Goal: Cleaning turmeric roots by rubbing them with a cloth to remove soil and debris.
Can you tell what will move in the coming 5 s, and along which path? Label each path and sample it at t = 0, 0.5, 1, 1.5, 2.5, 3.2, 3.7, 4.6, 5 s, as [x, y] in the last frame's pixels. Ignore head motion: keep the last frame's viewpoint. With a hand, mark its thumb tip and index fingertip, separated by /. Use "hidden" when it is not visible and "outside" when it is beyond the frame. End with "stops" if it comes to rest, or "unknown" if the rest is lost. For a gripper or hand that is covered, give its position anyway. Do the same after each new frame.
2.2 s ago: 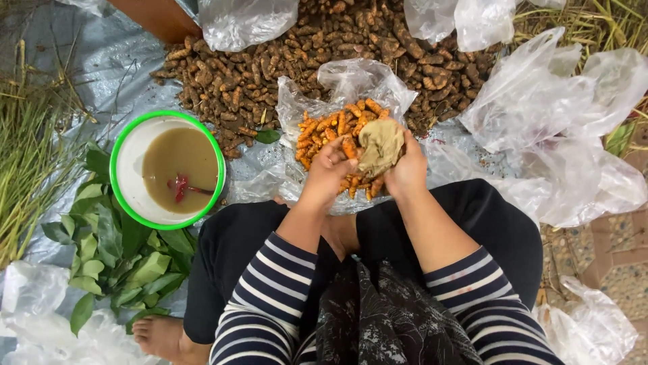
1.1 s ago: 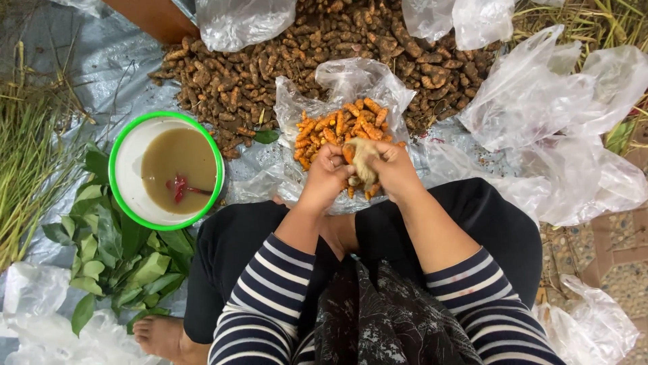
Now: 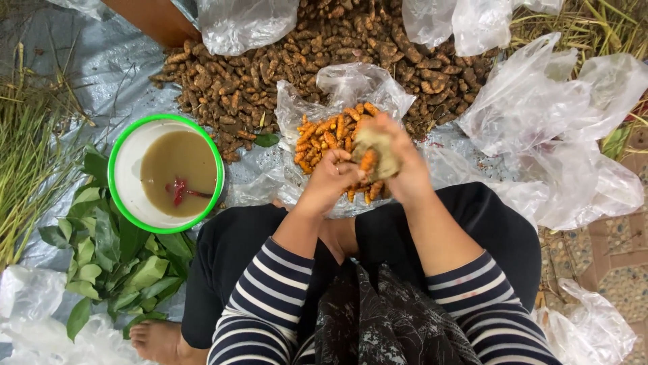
beige cloth: [379, 152] [380, 178] [355, 156] [360, 155] [367, 150] [367, 154] [381, 140] [384, 149] [371, 155]
orange turmeric root: [368, 161] [390, 156] [377, 151] [365, 147] hidden hidden [329, 152] [364, 161] [361, 160]
left hand: [364, 173]/[350, 155] [367, 180]/[371, 174] [354, 164]/[348, 154] [356, 161]/[348, 154] [370, 166]/[360, 154] [349, 154]/[345, 136] [315, 142]/[324, 134] [365, 170]/[360, 150] [367, 174]/[370, 165]
right hand: [399, 130]/[375, 119] [418, 132]/[400, 139] [357, 162]/[360, 140] [365, 158]/[370, 132] [368, 149]/[372, 132] [349, 164]/[359, 137] [409, 133]/[393, 115] [402, 124]/[375, 123] [366, 151]/[358, 156]

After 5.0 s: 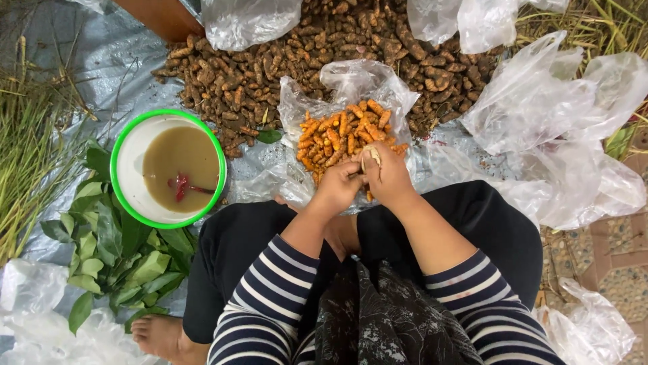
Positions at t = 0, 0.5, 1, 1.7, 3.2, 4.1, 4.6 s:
beige cloth: [372, 156] [370, 161] [390, 146] [382, 142] [374, 132] [405, 137] [387, 136]
orange turmeric root: [361, 161] [358, 160] [353, 152] [338, 128] outside hidden hidden
left hand: [367, 176]/[370, 167] [366, 166]/[357, 146] [353, 150]/[349, 143] [351, 139]/[346, 128] [397, 9]/outside [329, 126]/[314, 110] [320, 115]/[317, 110]
right hand: [367, 153]/[359, 157] [380, 138]/[360, 132] [375, 144]/[361, 137] [408, 127]/[384, 122] [380, 128]/[376, 118] [453, 142]/[425, 119] [423, 133]/[407, 118]

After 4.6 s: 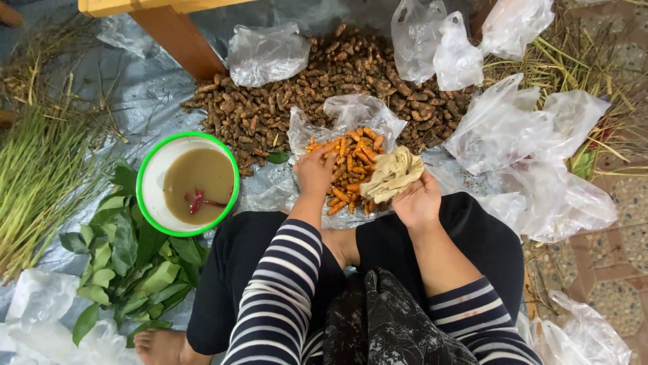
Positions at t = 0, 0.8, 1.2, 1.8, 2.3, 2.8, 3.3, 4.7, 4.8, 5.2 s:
beige cloth: [393, 173] [375, 174] [365, 189] [373, 176] [380, 175] [370, 180] [374, 192] [365, 181] [364, 182] [369, 189]
orange turmeric root: [330, 153] [360, 185] [356, 183] [350, 179] [359, 179] [369, 180] hidden hidden hidden [369, 175]
left hand: [333, 153]/[330, 149] [354, 188]/[348, 182] [358, 190]/[355, 183] [358, 190]/[339, 168] [364, 191]/[355, 175] [371, 191]/[354, 176] [363, 193]/[366, 189] [367, 187]/[354, 180] [366, 185]/[355, 180] [361, 185]/[356, 171]
right hand: [426, 171]/[411, 158] [395, 169]/[381, 163] [369, 183]/[365, 178] [378, 179]/[380, 159] [409, 160]/[388, 164] [403, 170]/[382, 166] [385, 175]/[380, 166] [372, 190]/[369, 176] [372, 190]/[369, 175] [382, 176]/[382, 170]

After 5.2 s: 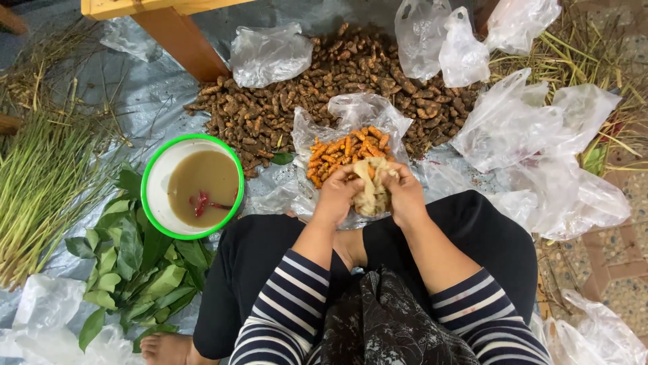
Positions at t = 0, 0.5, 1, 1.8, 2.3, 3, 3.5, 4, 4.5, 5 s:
beige cloth: [372, 187] [367, 185] [367, 183] [367, 187] [370, 191] [359, 169] [368, 183] [366, 187] [377, 168] [366, 204]
orange turmeric root: [371, 172] [357, 188] [358, 182] [361, 172] [369, 172] [366, 169] [345, 174] [346, 172] [348, 170] [358, 179]
left hand: [364, 183]/[358, 169] [350, 173]/[354, 171] [357, 176]/[354, 173] [359, 177]/[358, 181] [358, 173]/[355, 178] [342, 170]/[328, 153] [339, 171]/[339, 159] [359, 195]/[355, 169] [352, 178]/[346, 165] [367, 183]/[357, 174]
right hand: [384, 173]/[384, 167] [381, 177]/[374, 169] [380, 175]/[374, 174] [374, 175]/[365, 166] [385, 168]/[377, 170] [377, 176]/[383, 164] [386, 171]/[380, 166] [358, 190]/[357, 175] [401, 160]/[394, 148] [371, 173]/[364, 170]

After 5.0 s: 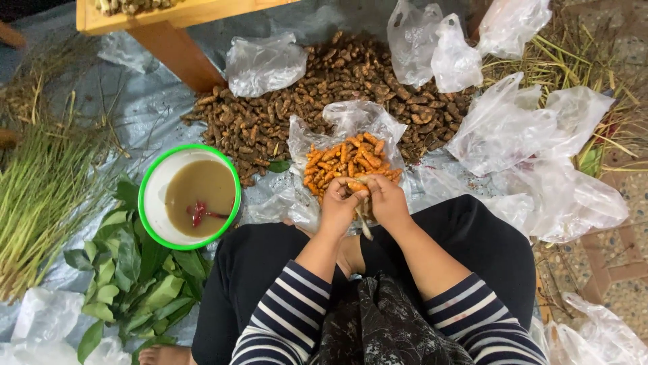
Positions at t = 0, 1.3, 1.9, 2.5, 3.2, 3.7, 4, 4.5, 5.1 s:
beige cloth: [364, 211] hidden [390, 115] [381, 199] [350, 208] [377, 215] [375, 197] [382, 218] [429, 189]
orange turmeric root: [356, 186] outside outside hidden hidden hidden hidden hidden hidden
left hand: [366, 189]/[356, 181] [351, 165]/[357, 161] [348, 162]/[365, 160] [350, 188]/[350, 186] [341, 188]/[347, 183] [339, 213]/[341, 190] [313, 169]/[342, 166] [357, 196]/[353, 182] [335, 185]/[333, 182]
right hand: [369, 180]/[363, 177] outside [413, 121]/[409, 114] [385, 213]/[400, 183] [370, 208]/[369, 193] [418, 181]/[413, 177] [421, 180]/[416, 180] [395, 188]/[388, 191] [422, 192]/[410, 185]

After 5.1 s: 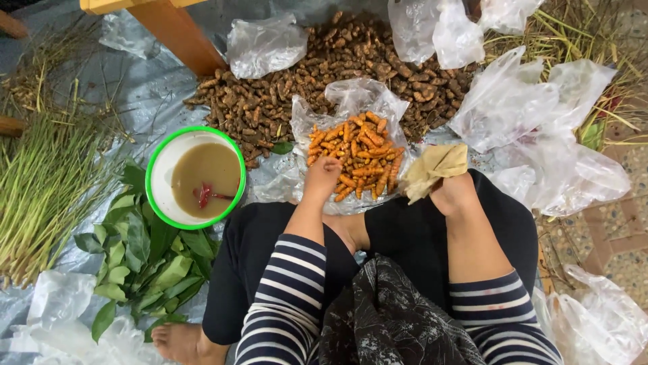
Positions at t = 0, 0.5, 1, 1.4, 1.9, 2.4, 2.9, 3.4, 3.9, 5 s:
beige cloth: [433, 168] [435, 166] [428, 160] [364, 175] [377, 156] [381, 155] [360, 153] [349, 161] [339, 186] [352, 150]
orange turmeric root: hidden hidden [351, 146] [363, 144] [389, 140] [399, 134] [350, 149] [342, 162] hidden [343, 152]
left hand: [338, 167]/[336, 164] [373, 181]/[370, 164] [355, 153]/[348, 149] [348, 148]/[360, 149] [345, 174]/[354, 159] [321, 153]/[338, 147] [328, 162]/[328, 143] [325, 160]/[319, 139] [297, 159]/[310, 179] [325, 152]/[337, 157]
right hand: [426, 172]/[413, 165] [419, 174]/[409, 165] [407, 170]/[400, 158] [360, 166]/[356, 153] [375, 170]/[375, 156] [372, 167]/[376, 153] [362, 158]/[372, 145] [352, 167]/[363, 162] [343, 190]/[342, 180] [359, 157]/[363, 149]

